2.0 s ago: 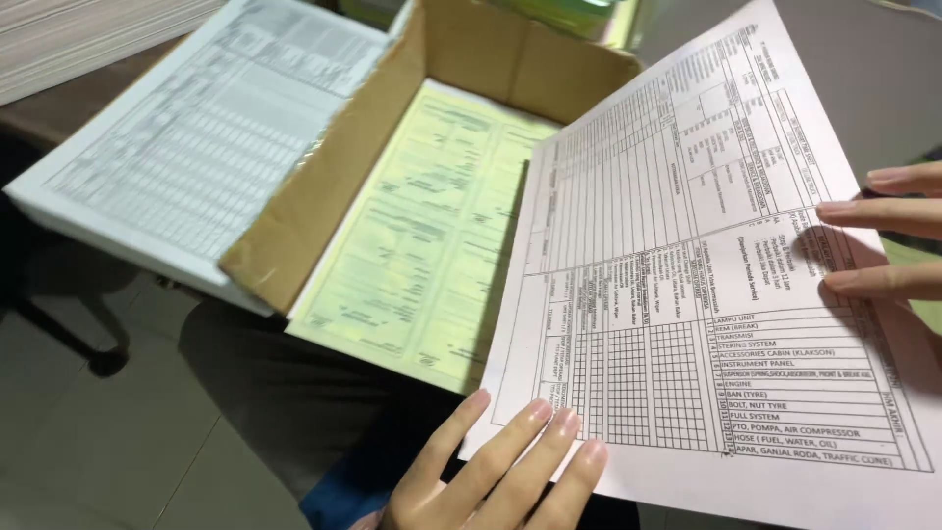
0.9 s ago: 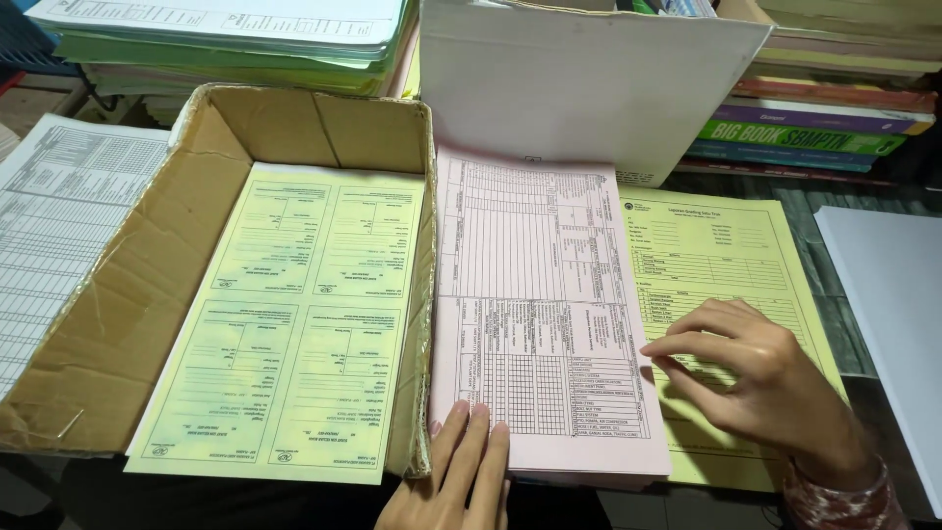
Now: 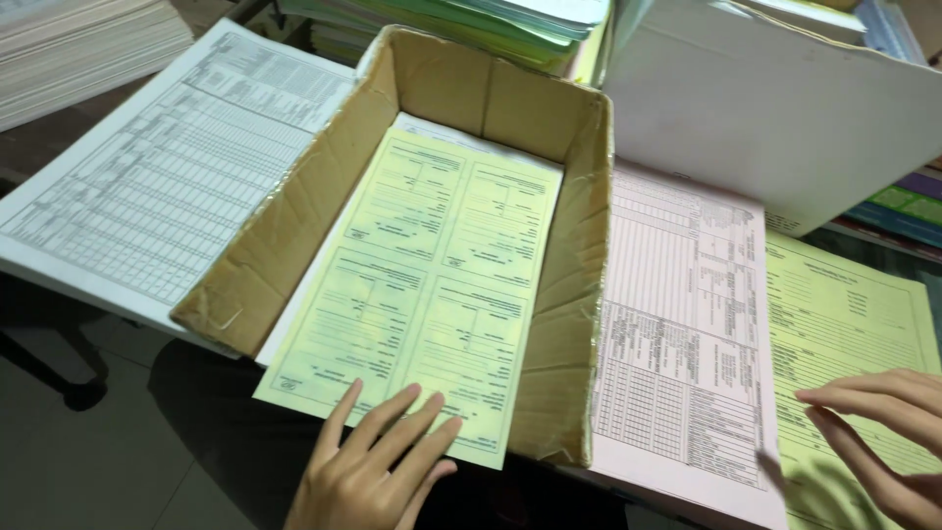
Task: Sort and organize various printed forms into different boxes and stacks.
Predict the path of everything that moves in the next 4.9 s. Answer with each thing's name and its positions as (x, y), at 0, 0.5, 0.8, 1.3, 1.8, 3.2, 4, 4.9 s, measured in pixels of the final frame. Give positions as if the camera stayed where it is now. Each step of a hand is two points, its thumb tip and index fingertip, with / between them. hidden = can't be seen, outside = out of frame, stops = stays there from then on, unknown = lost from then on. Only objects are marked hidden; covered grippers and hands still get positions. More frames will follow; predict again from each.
yellow four-panel form: (430, 277) (430, 281) (419, 281) (540, 348) (719, 362) (824, 402) (785, 382) (781, 392)
left hand: (448, 457)/(456, 418) (434, 454)/(435, 417) (393, 429)/(402, 412) unknown
right hand: (813, 412)/(797, 391) (566, 392)/(549, 365) (552, 328)/(471, 290) (677, 338)/(625, 306) outside outside/(864, 514) outside outside/(938, 464)

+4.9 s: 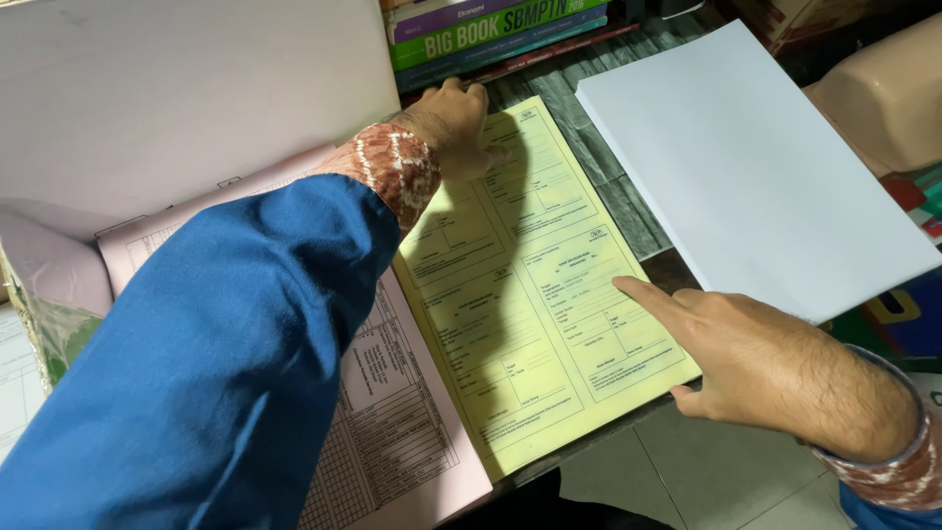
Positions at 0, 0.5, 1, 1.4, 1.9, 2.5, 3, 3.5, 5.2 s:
yellow four-panel form: (523, 272) (540, 266) (491, 255) stops
white two-panel form: (9, 504) (9, 504) (9, 504) (26, 508) outside outside outside outside outside
left hand: (510, 158)/(480, 111) (459, 350)/(461, 262) unknown
right hand: (685, 402)/(621, 274) (661, 400)/(626, 265) (470, 513)/(417, 433) outside outside outside outside outside outside

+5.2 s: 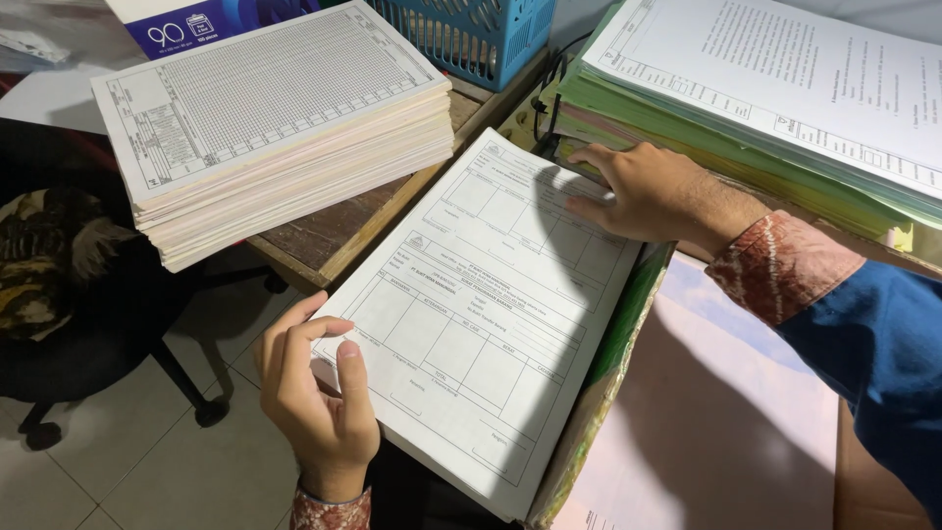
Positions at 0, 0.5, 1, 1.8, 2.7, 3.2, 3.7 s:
pink form with blue patch: (706, 412) (706, 412) (706, 412) (693, 430) (721, 437) outside hidden
left hand: (345, 346)/(350, 333) (368, 402)/(325, 356) outside outside outside outside unknown
right hand: (563, 205)/(569, 161) (566, 194)/(576, 154) (689, 198)/(685, 127) outside outside outside unknown

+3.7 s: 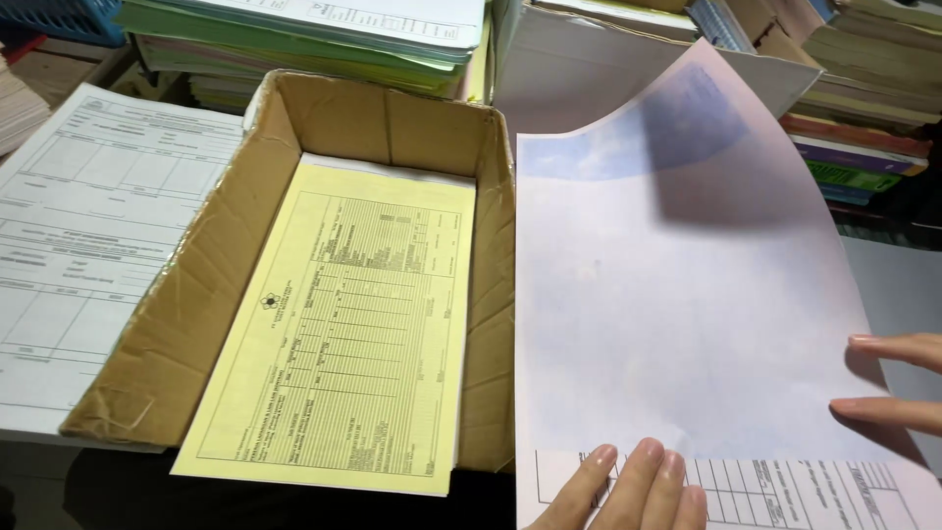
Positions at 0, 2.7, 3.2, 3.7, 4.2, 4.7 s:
yellow form with logo: (353, 309) (381, 321) (417, 366) (690, 289) (899, 284) (766, 340)

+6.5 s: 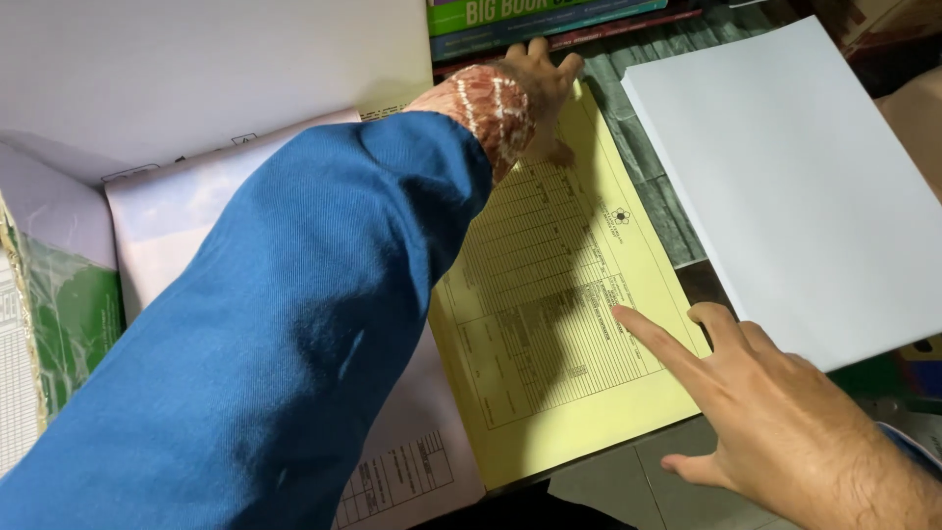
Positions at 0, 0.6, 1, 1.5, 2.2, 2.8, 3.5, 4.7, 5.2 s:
yellow form with logo: (552, 287) (545, 290) (557, 303) (541, 210) stops
white grid form: (15, 368) (15, 368) (15, 368) (15, 368) outside outside outside outside outside
left hand: (568, 164)/(567, 71) (576, 146)/(589, 89) (588, 207)/(600, 142) outside outside outside outside outside outside
right hand: (670, 473)/(618, 306) (663, 447)/(628, 285) (655, 433)/(633, 300) (535, 482)/(477, 381) outside outside outside outside outside

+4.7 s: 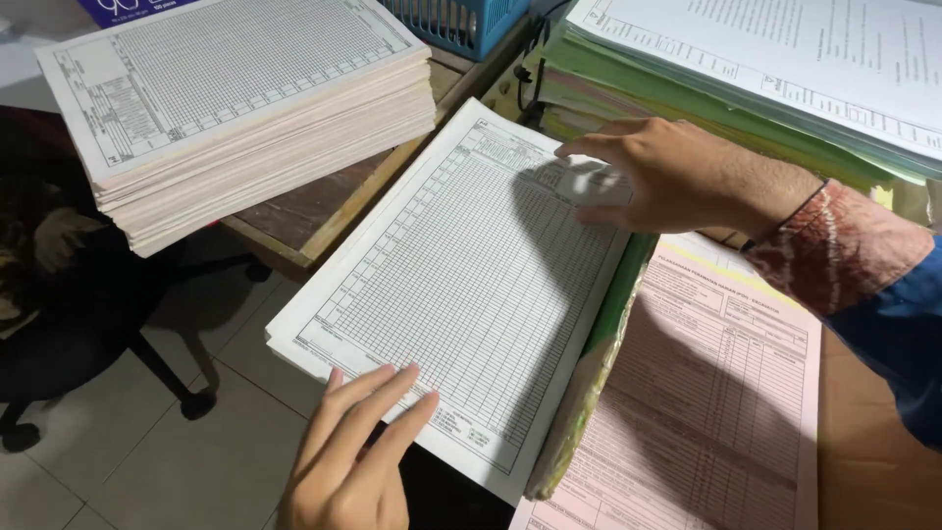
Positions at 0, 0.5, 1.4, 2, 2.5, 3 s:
pink densely printed form: (692, 405) (692, 405) (692, 405) outside outside outside
left hand: (388, 417)/(442, 405) (326, 345)/(274, 307) outside outside unknown
right hand: (580, 217)/(563, 149) (568, 190)/(562, 138) (806, 502)/(782, 412) outside outside outside

